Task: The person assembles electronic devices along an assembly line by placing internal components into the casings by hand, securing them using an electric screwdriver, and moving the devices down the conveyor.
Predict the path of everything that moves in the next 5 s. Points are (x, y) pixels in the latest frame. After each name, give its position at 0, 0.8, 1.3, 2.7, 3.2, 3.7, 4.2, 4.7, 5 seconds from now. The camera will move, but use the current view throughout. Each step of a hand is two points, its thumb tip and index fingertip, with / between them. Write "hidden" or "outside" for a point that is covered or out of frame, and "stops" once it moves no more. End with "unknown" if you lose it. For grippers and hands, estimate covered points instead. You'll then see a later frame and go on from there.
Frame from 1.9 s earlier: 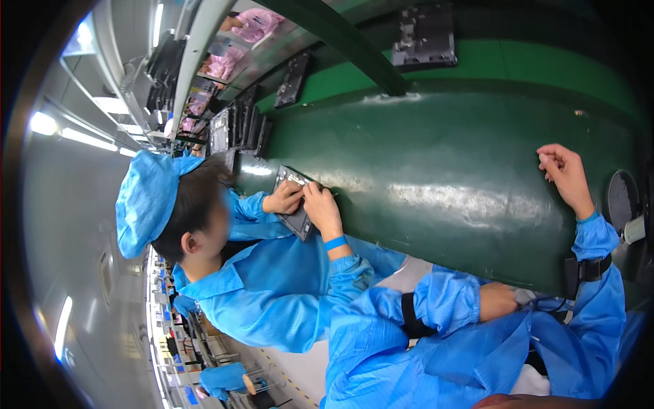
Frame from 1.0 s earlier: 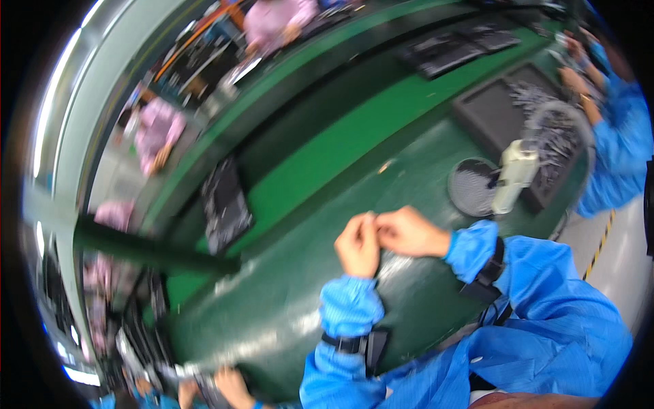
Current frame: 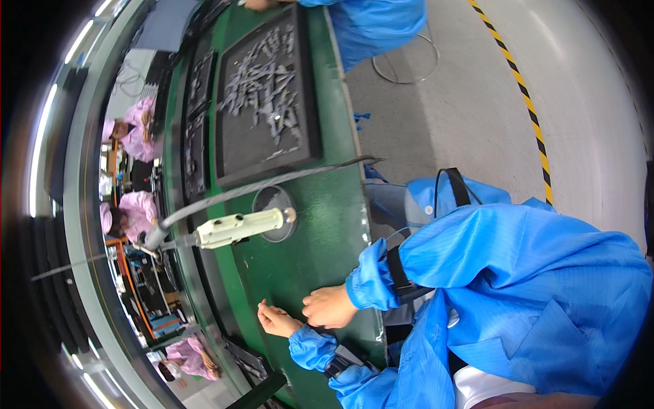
open gray laptop casing: (194, 158) (194, 158) (194, 158) (194, 158) (194, 158) (194, 158) (198, 197) (199, 228) (227, 304)
left hand: (258, 303)/(264, 300) (278, 271)/(281, 262) (366, 271)/(364, 261) (318, 275)/(318, 269) (312, 269)/(316, 265) (255, 276)/(262, 274) (219, 220)/(226, 238) (215, 252)/(221, 257) (260, 307)/(268, 306)
right hand: (328, 326)/(323, 321) (336, 265)/(338, 259) (338, 244)/(331, 236) (339, 283)/(341, 274) (347, 274)/(345, 267) (288, 293)/(289, 287) (284, 294)/(290, 288) (284, 297)/(289, 294) (259, 278)/(262, 262)

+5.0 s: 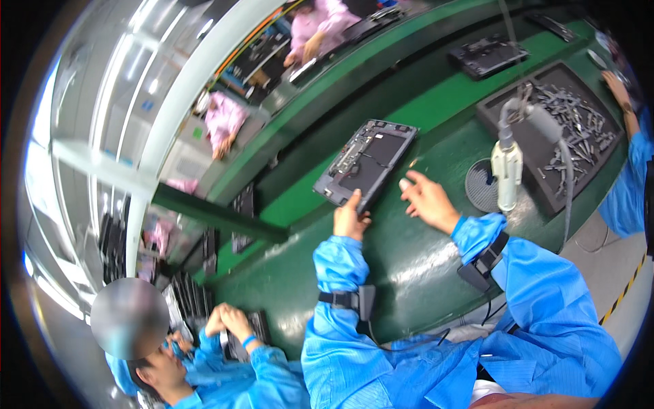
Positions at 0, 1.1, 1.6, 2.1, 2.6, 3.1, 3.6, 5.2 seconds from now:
open gray laptop casing: (365, 164) (400, 217) stops
cream electric screwdriver: (507, 174) (507, 174) (507, 174) (507, 174) (507, 174) (507, 174) (507, 174) (484, 169)
small black speaker module: hidden (412, 251) (402, 276) (404, 275) (407, 274) (408, 276) (408, 273) (414, 267)
left hand: (357, 190)/(359, 196) (378, 257)/(376, 257) (407, 282)/(398, 268) (408, 287)/(397, 272) (408, 289)/(400, 269) (407, 288)/(403, 267) stops
right hand: (402, 184)/(408, 175) (423, 247)/(424, 239) (416, 260)/(415, 255) (417, 271)/(416, 265) (421, 268)/(419, 266) (420, 271)/(415, 269) (418, 268)/(412, 266) (472, 166)/(460, 170)

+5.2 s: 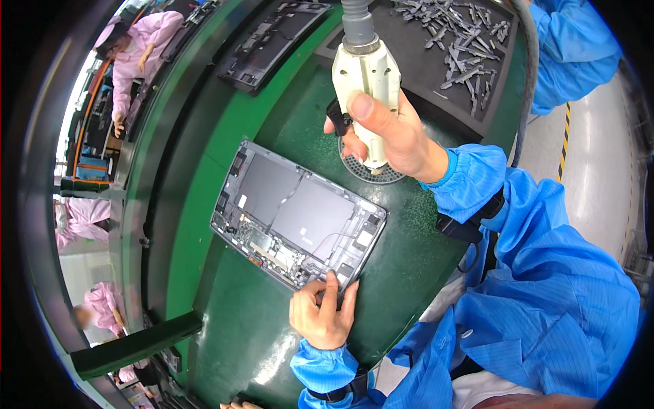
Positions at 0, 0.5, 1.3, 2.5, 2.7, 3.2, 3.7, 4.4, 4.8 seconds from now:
cream electric screwdriver: (367, 97) (341, 195) (291, 298) (373, 96) (380, 92) (274, 320) (269, 352) (418, 107) (412, 92)
left hand: (349, 286)/(331, 275) (357, 274)/(338, 266) (359, 273)/(343, 268) (351, 293)/(331, 276) (348, 293)/(327, 277) (352, 283)/(332, 274) stops
right hand: (344, 101)/(329, 119) (434, 130)/(302, 196) (318, 329)/(307, 268) (370, 86)/(333, 97) (399, 57)/(340, 82) (326, 293)/(291, 271) (322, 321)/(297, 292) (407, 109)/(395, 91) (383, 206)/(377, 166)

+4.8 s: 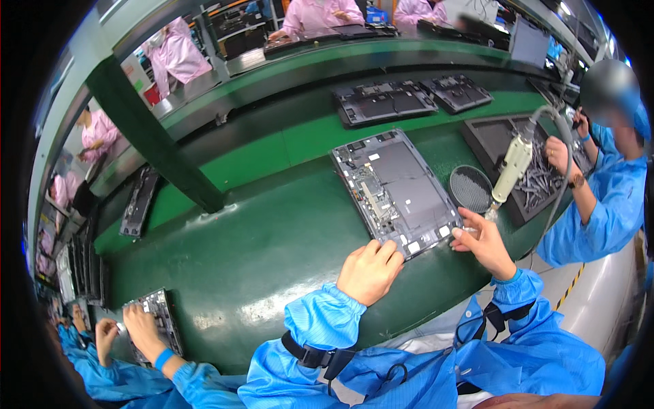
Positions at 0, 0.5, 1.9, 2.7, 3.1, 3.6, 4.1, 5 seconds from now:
open gray laptop casing: (396, 192) (324, 142) (263, 131) stops
open gray laptop casing: (383, 102) (383, 102) (365, 104) (399, 205) (391, 205) stops
cream electric screwdriver: (512, 169) (512, 169) (512, 169) (512, 169) (512, 169) (512, 169) (512, 169) (527, 143)
small black speaker module: hidden hidden hidden (401, 204) (404, 205) (409, 259) (405, 265) (429, 252)
left hand: (397, 268)/(394, 261) (343, 225)/(330, 211) (336, 100)/(327, 114) (375, 248)/(370, 250) (369, 243)/(366, 242) (378, 249)/(377, 248) (384, 261)/(384, 248) (402, 271)/(406, 260)
right hand: (456, 230)/(459, 209) (363, 141)/(354, 149) (393, 180)/(387, 180) (435, 211)/(436, 183) (406, 211)/(403, 190) (416, 254)/(415, 251) (421, 263)/(415, 257) (515, 135)/(499, 147)

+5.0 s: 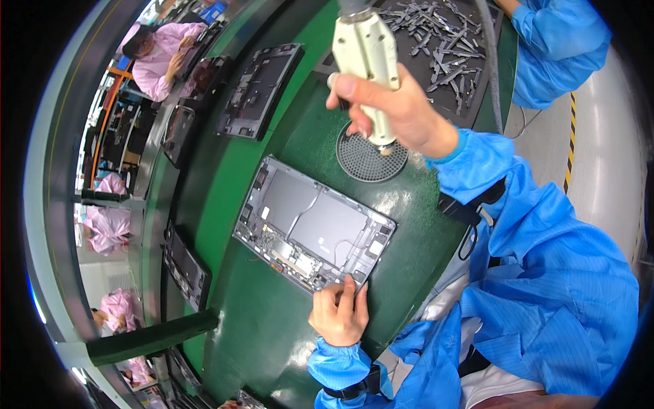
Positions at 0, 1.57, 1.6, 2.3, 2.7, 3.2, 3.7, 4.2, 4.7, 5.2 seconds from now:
cream electric screwdriver: (368, 72) (309, 271) (308, 273) (307, 281) (335, 259) (368, 97) (364, 97) (375, 99) (299, 313) (323, 317)
left hand: (359, 286)/(351, 281) (365, 285)/(355, 277) (366, 285)/(356, 277) (368, 287)/(357, 279) (366, 290)/(357, 282) (366, 290)/(366, 275) (364, 295)/(354, 286) (362, 300)/(344, 284) (363, 291)/(344, 283) (365, 288)/(347, 284)
right hand: (335, 84)/(340, 105) (316, 297)/(317, 269) (315, 298)/(317, 271) (323, 292)/(318, 279) (316, 307)/(316, 276) (339, 103)/(335, 112) (337, 111)/(339, 118) (356, 85)/(339, 104) (316, 318)/(304, 291) (327, 327)/(327, 303)

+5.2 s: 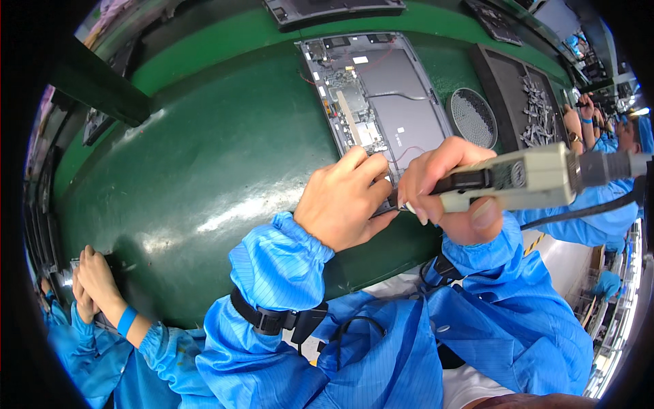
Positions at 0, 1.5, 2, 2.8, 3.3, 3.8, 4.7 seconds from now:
open gray laptop casing: (373, 110) (381, 117) (403, 117) outside outside stops
open gray laptop casing: (332, 8) (332, 8) (297, 13) outside (266, 100) (302, 84) (316, 98)
cream electric screwdriver: (501, 182) (550, 114) stops
left hand: (384, 213)/(380, 193) (332, 168)/(320, 176) (246, 33)/(224, 49) (195, 3)/(214, 5) (208, 170)/(214, 153) (231, 153)/(235, 138) (271, 173)/(270, 152)
right hand: (438, 206)/(421, 183) (436, 182)/(432, 171) (432, 188)/(436, 162) (360, 30)/(359, 28) unknown

